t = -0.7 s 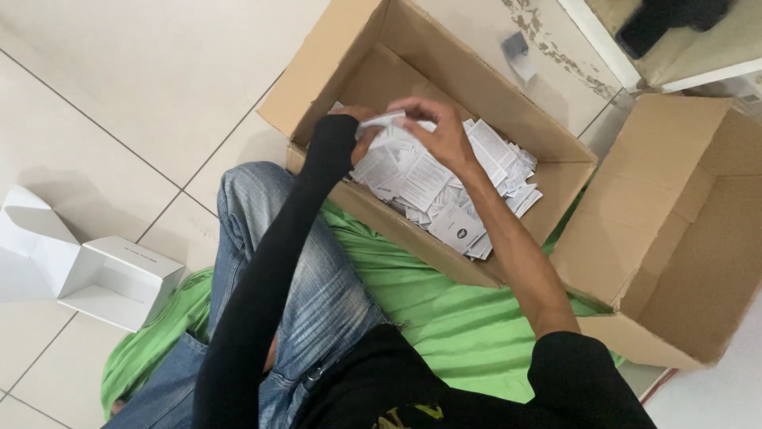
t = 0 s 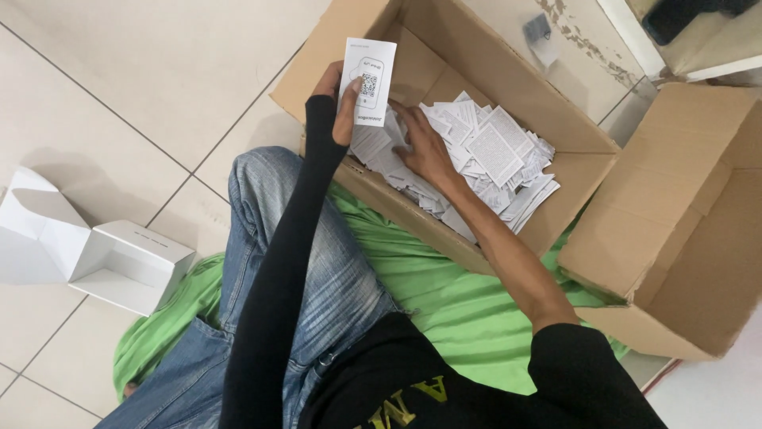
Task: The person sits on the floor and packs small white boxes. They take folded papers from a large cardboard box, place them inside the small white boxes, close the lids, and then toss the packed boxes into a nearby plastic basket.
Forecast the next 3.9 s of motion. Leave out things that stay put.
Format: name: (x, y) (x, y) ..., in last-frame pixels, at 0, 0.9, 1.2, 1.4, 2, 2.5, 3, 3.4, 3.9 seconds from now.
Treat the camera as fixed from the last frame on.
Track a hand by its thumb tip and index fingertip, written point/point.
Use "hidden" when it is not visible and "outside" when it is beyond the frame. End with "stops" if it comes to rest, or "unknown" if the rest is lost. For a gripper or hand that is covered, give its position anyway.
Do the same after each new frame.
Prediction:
bunch of folded white paper leaflets: (368, 81) (329, 151) (282, 201) (220, 242) (184, 228) (184, 228) (184, 228) (184, 228) hidden
white folded cardboard insert with notch: hidden hidden hidden outside outside outside outside (162, 279) (164, 246)
left hand: (356, 78)/(361, 70) (305, 165)/(299, 141) (262, 218)/(248, 200) (195, 258)/(181, 249) outside outside outside (115, 336)/(94, 318) (116, 286)/(107, 279)
right hand: (393, 155)/(390, 103) (408, 153)/(405, 145) (262, 237)/(253, 186) (214, 298)/(189, 249) outside outside outside (106, 322)/(74, 322) (122, 261)/(98, 268)

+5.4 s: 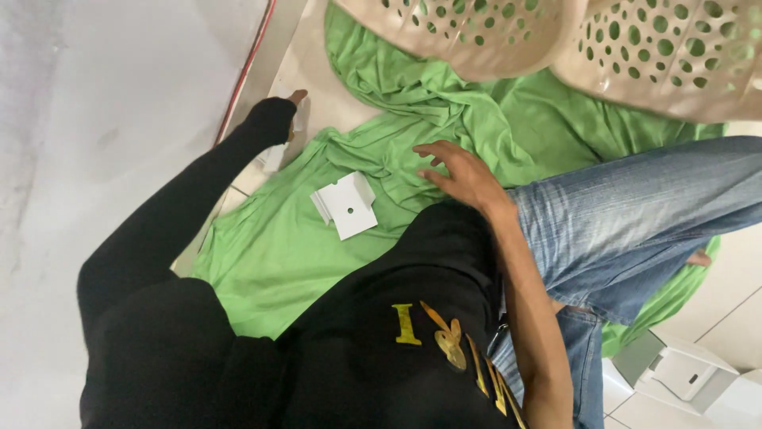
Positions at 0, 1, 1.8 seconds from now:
white cardboard insert with round hole: (286, 138) outside outside
left hand: (301, 141)/(305, 90) (649, 426)/outside outside/(742, 425)
right hand: (422, 176)/(416, 150) outside outside

